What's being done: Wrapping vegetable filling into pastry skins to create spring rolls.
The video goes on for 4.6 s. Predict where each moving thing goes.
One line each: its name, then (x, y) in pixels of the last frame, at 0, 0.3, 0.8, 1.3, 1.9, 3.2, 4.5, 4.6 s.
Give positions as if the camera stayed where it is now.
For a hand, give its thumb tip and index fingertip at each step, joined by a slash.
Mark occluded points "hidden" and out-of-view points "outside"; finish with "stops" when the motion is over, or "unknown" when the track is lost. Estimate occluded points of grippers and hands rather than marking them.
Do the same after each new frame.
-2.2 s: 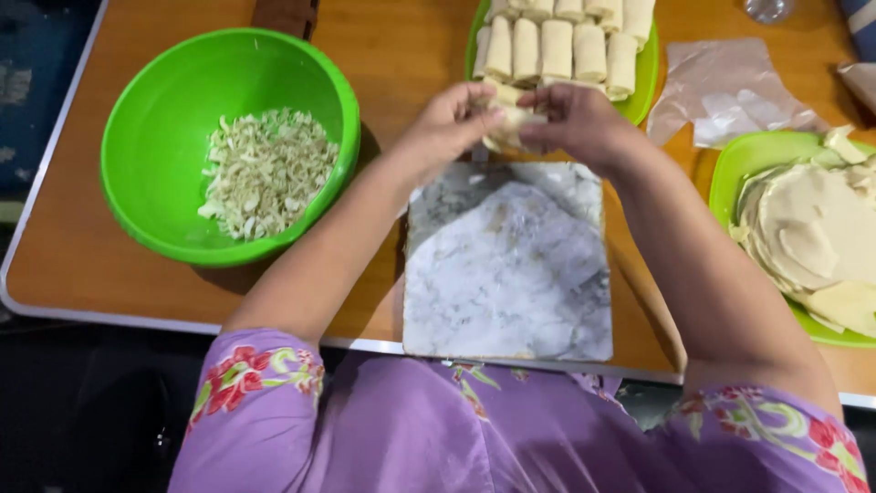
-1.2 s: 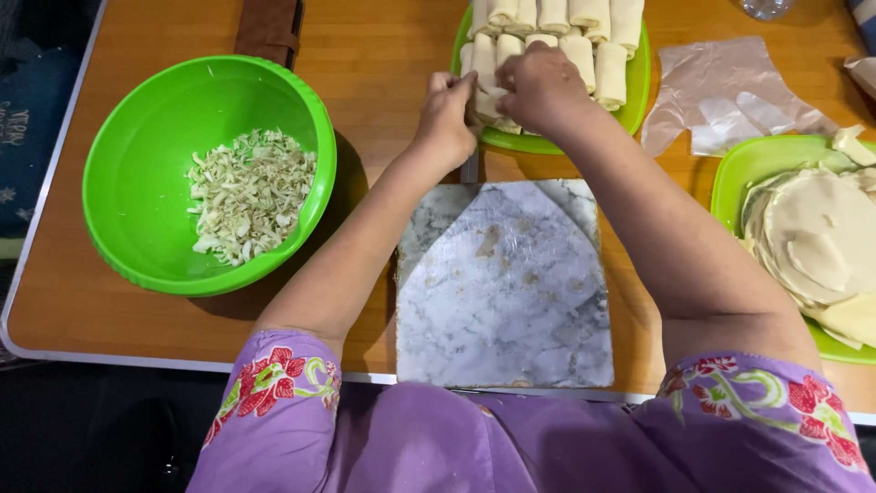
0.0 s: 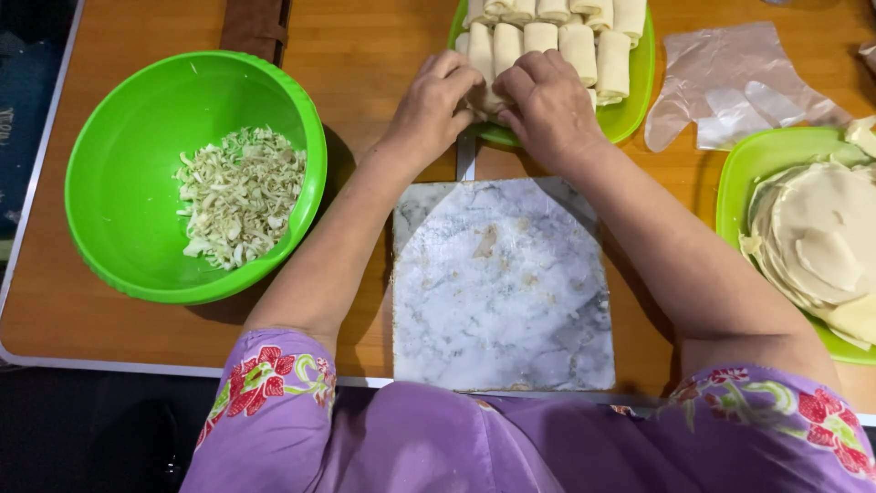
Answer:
left hand: (475, 112)/(477, 85) (468, 107)/(477, 97) (473, 100)/(476, 85) (472, 95)/(472, 85) (472, 125)/(483, 109) (451, 110)/(463, 69) (728, 306)/(761, 273) (724, 320)/(729, 288)
right hand: (503, 112)/(503, 85) (490, 128)/(502, 92) (489, 108)/(495, 95) (503, 95)/(504, 85) (505, 95)/(504, 93) (592, 47)/(580, 29) outside outside

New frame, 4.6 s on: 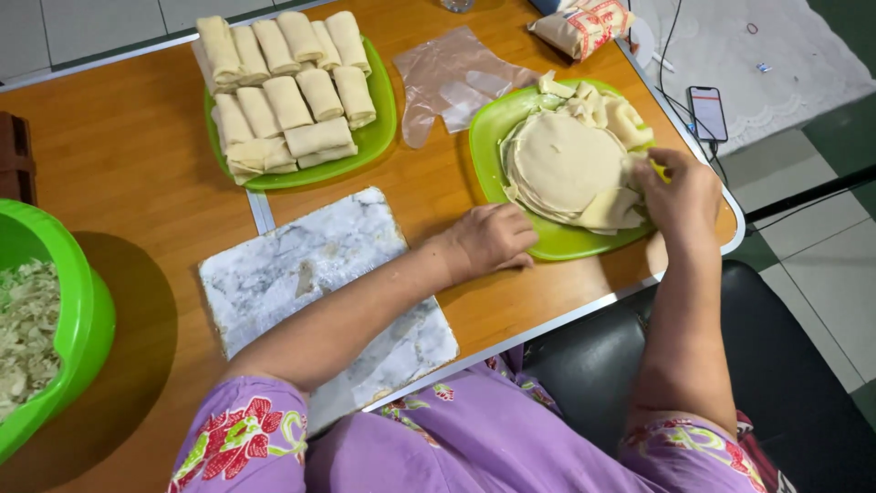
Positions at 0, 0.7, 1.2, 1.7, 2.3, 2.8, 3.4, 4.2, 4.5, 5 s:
left hand: (533, 265)/(526, 240) (509, 263)/(517, 236) (529, 207)/(532, 203) (525, 204)/(531, 200) (526, 201)/(533, 198) (526, 205)/(533, 201) (530, 207)/(528, 205) (535, 151)/(541, 128) (541, 136)/(536, 129) (539, 129)/(534, 123)
right hand: (649, 166)/(662, 149) (587, 233)/(587, 198) (585, 231)/(597, 219) (569, 212)/(576, 204) (562, 212)/(568, 201) (567, 207)/(573, 200) (563, 212)/(569, 206) (585, 126)/(582, 120) (576, 124)/(567, 122) (577, 123)/(578, 121)

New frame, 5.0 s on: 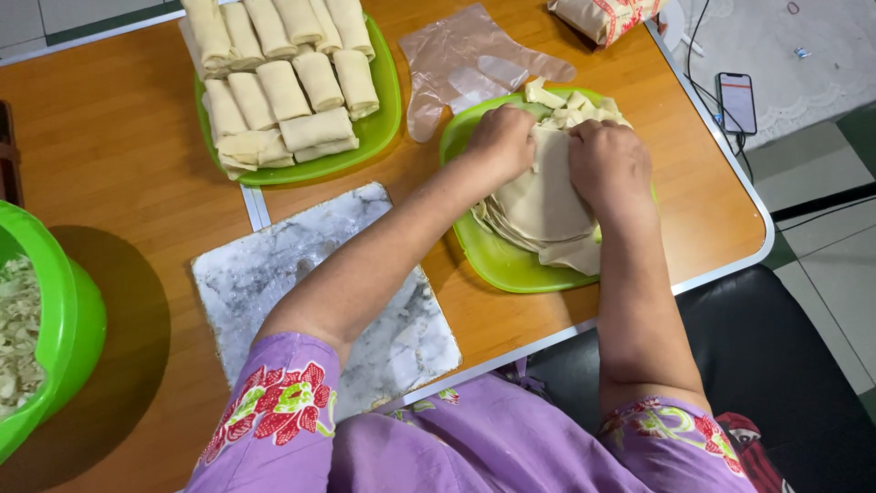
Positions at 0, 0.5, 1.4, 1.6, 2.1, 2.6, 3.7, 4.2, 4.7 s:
round pastry skin: (546, 182) (547, 182) (546, 182) (545, 181) (543, 181) (544, 180) (534, 154) (539, 162) (534, 181)
left hand: (534, 138)/(528, 132) (536, 136)/(530, 123) (525, 135)/(527, 117) (525, 131)/(527, 114) (519, 122)/(528, 115) (531, 141)/(528, 115) (524, 169)/(524, 122) (519, 181)/(536, 164) (536, 194)/(553, 176)
right hand: (575, 137)/(576, 133) (585, 137)/(582, 127) (590, 139)/(591, 121) (594, 135)/(591, 115) (570, 143)/(585, 116) (571, 146)/(587, 121) (553, 161)/(553, 144) (572, 176)/(570, 159) (587, 186)/(588, 169)

